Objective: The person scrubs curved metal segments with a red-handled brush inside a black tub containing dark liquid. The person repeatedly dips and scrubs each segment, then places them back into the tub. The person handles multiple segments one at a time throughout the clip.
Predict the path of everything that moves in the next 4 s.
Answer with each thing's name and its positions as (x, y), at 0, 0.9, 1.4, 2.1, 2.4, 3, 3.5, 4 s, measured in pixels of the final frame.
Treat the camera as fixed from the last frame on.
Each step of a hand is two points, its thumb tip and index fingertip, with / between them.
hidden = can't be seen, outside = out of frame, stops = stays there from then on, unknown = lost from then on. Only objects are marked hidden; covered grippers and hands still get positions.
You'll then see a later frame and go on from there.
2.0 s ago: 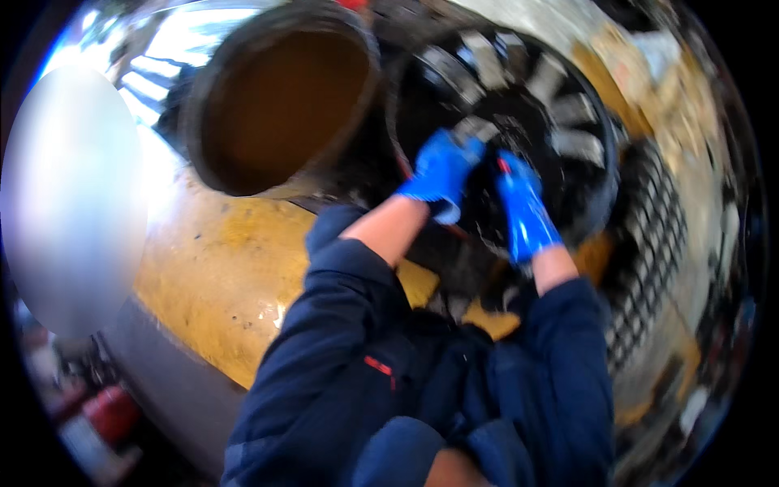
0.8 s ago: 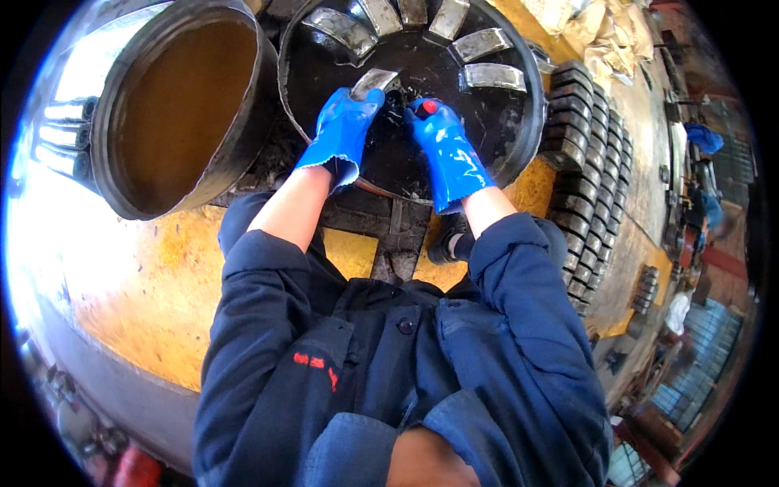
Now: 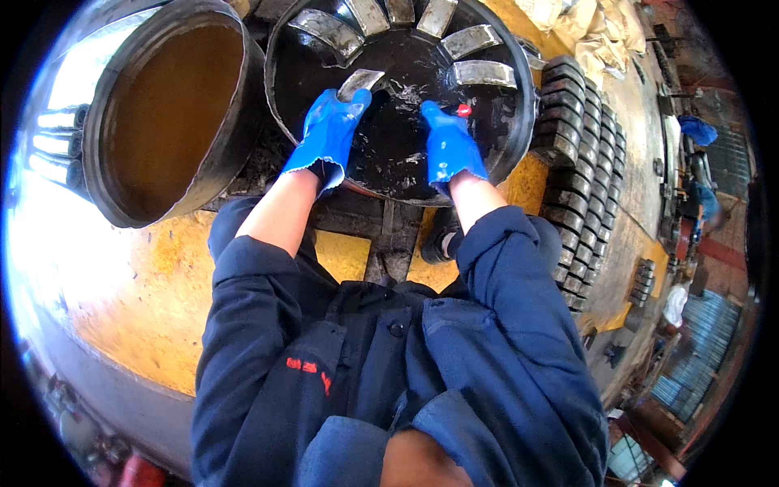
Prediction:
curved metal segment: (358, 84) (395, 115) (396, 117) (403, 113) (394, 122) (392, 121) (416, 118) (364, 122)
red-handled brush: (448, 113) (471, 110) (453, 120) (467, 109) (454, 123) (462, 90) (456, 90) (401, 87)
left hand: (367, 94)/(347, 101) (376, 142)/(377, 98) (377, 142)/(377, 92) (392, 128)/(379, 91) (372, 72)/(378, 75) (349, 53)/(366, 68) (391, 66)/(407, 85) (388, 119)/(391, 140)
right hand: (435, 98)/(428, 97) (456, 101)/(448, 107) (440, 119)/(444, 120) (463, 110)/(450, 96) (441, 121)/(433, 113) (473, 78)/(453, 79) (438, 76)/(428, 82) (381, 80)/(383, 81)

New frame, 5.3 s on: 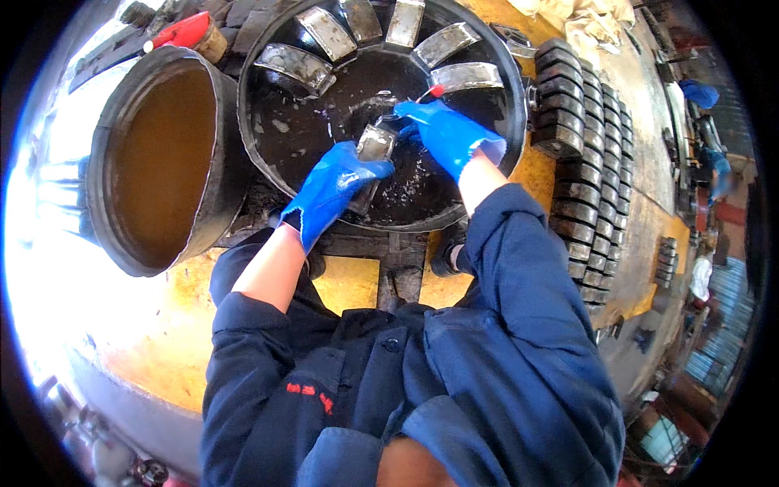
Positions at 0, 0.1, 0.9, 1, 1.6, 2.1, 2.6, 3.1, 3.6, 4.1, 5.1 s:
curved metal segment: (372, 153) (366, 153) (373, 150) (371, 150) (387, 132) (338, 129) (327, 131) (323, 139) (331, 144) (332, 140) (337, 145)
red-handled brush: (411, 107) (398, 112) (404, 105) (400, 111) (460, 112) (398, 112) (372, 111) (373, 115) (373, 184) (366, 148) (388, 136)
left hand: (393, 169)/(379, 167) (386, 168)/(372, 164) (390, 174)/(376, 161) (388, 173)/(373, 161) (406, 152)/(404, 144) (345, 143)/(328, 133) (331, 141)/(322, 134) (310, 146)/(321, 119) (312, 147)/(327, 118) (325, 139)/(329, 127) (337, 129)/(334, 132)
right hand: (401, 105)/(392, 113) (387, 116)/(387, 123) (395, 105)/(389, 112) (388, 113)/(386, 121) (451, 119)/(443, 115) (385, 112)/(387, 121) (359, 112)/(359, 121) (360, 115)/(363, 121) (384, 199)/(372, 190) (361, 151)/(357, 134) (373, 148)/(378, 155)

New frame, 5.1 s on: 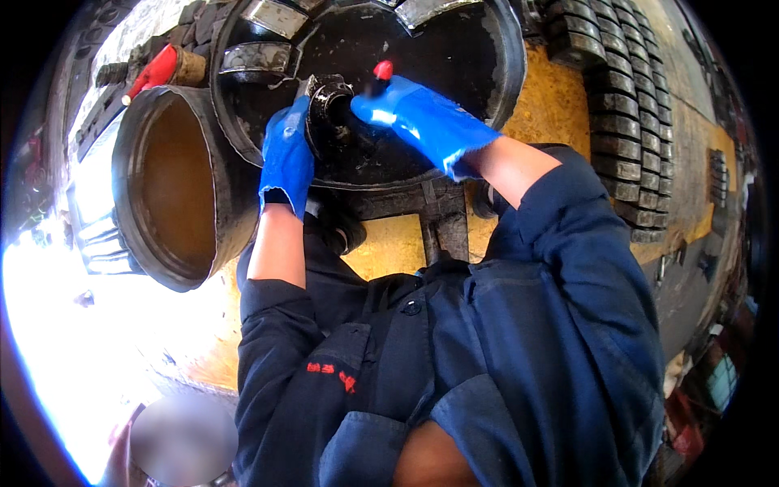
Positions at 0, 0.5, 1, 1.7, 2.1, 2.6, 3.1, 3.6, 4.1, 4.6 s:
curved metal segment: (320, 116) (313, 114) (309, 117) (316, 114) (318, 116) (327, 111) (329, 102) (326, 108) (320, 112) (321, 117)
red-handled brush: (372, 89) (357, 120) (349, 100) (375, 63) (388, 73) (384, 118) (415, 62) (394, 115) (343, 97) (374, 154)
left hand: (309, 101)/(316, 104) (300, 106)/(312, 105) (300, 115)/(307, 104) (303, 116)/(307, 102) (298, 125)/(301, 104) (307, 102)/(302, 102) (310, 95)/(303, 104) (304, 99)/(298, 102) (301, 114)/(300, 95) (303, 111)/(308, 89)
right hand: (359, 106)/(372, 111) (332, 129)/(320, 102) (330, 109)/(331, 109) (367, 57)/(379, 65) (375, 68)/(383, 79) (368, 125)/(382, 128) (395, 60)/(401, 62) (372, 126)/(388, 125) (319, 95)/(319, 85) (372, 162)/(350, 159)

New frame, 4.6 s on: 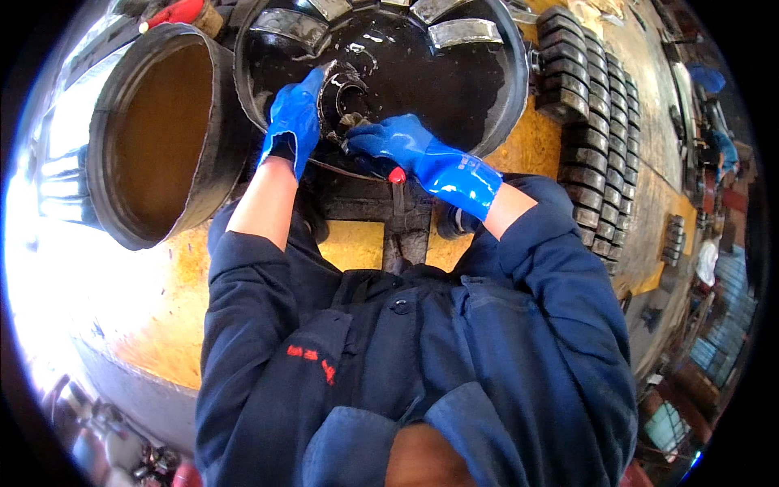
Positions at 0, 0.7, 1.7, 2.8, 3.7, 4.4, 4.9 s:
curved metal segment: (333, 100) (324, 98) (374, 104) (355, 85) (341, 118) (369, 107) (355, 104)
red-handled brush: (372, 147) (366, 78) (436, 102) (412, 120) (403, 104) (412, 95) (400, 83)
left hand: (320, 89)/(331, 70) (296, 96)/(303, 79) (405, 85)/(376, 70) (380, 105)/(370, 85) (320, 151)/(326, 106) (363, 124)/(356, 92) (368, 125)/(349, 86)
right hand: (368, 154)/(349, 146) (357, 85)/(352, 70) (419, 94)/(409, 101) (392, 121)/(395, 101) (397, 102)/(393, 99) (402, 86)/(392, 91) (387, 74)/(381, 78)

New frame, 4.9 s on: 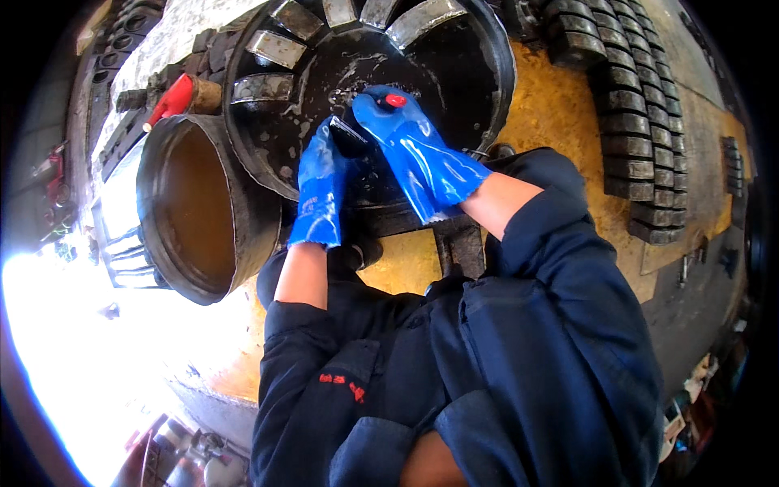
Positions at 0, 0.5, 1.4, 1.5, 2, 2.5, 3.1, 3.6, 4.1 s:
red-handled brush: (380, 102) (429, 93) (414, 78) (389, 97) (388, 90) (416, 88) (390, 97) (376, 104) (409, 89)
left hand: (369, 153)/(340, 121) (356, 167)/(330, 134) (359, 171)/(327, 133) (350, 172)/(325, 141) (351, 171)/(328, 135) (357, 169)/(330, 137) (369, 161)/(346, 128) (358, 168)/(335, 138) (358, 167)/(335, 136)
right hand: (362, 101)/(362, 104) (420, 104)/(412, 104) (390, 78)/(387, 88) (382, 103)/(384, 115) (382, 93)/(388, 96) (404, 95)/(411, 97) (372, 99)/(375, 103) (367, 108)/(377, 110) (404, 87)/(412, 83)

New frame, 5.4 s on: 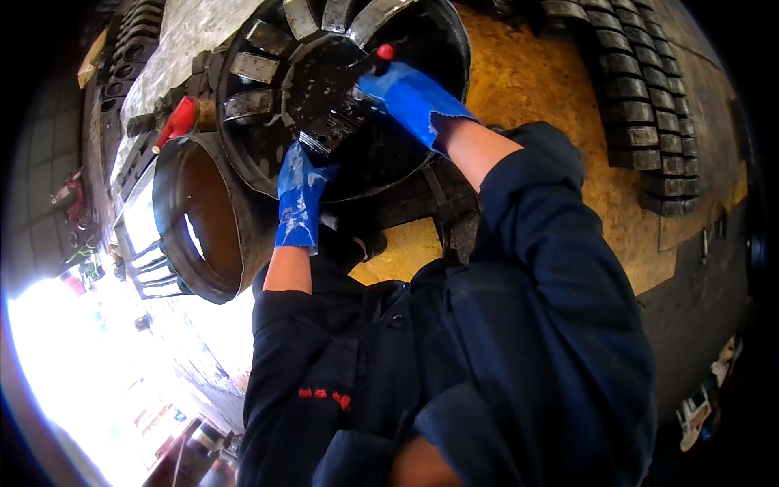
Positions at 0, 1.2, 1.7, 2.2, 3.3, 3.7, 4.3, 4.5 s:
curved metal segment: (330, 129) (329, 126) (321, 133) (330, 128) (316, 139) (324, 130) (333, 126) (326, 129)
red-handled brush: (370, 74) (379, 65) (347, 77) (392, 79) (350, 79) (355, 81) (382, 73) (359, 71)
right hand: (366, 83)/(367, 89) (373, 84)/(383, 84) (336, 95)/(343, 93) (383, 89)/(396, 88) (337, 83)/(353, 90) (333, 92)/(346, 99) (377, 74)/(385, 77) (347, 80)/(351, 85)

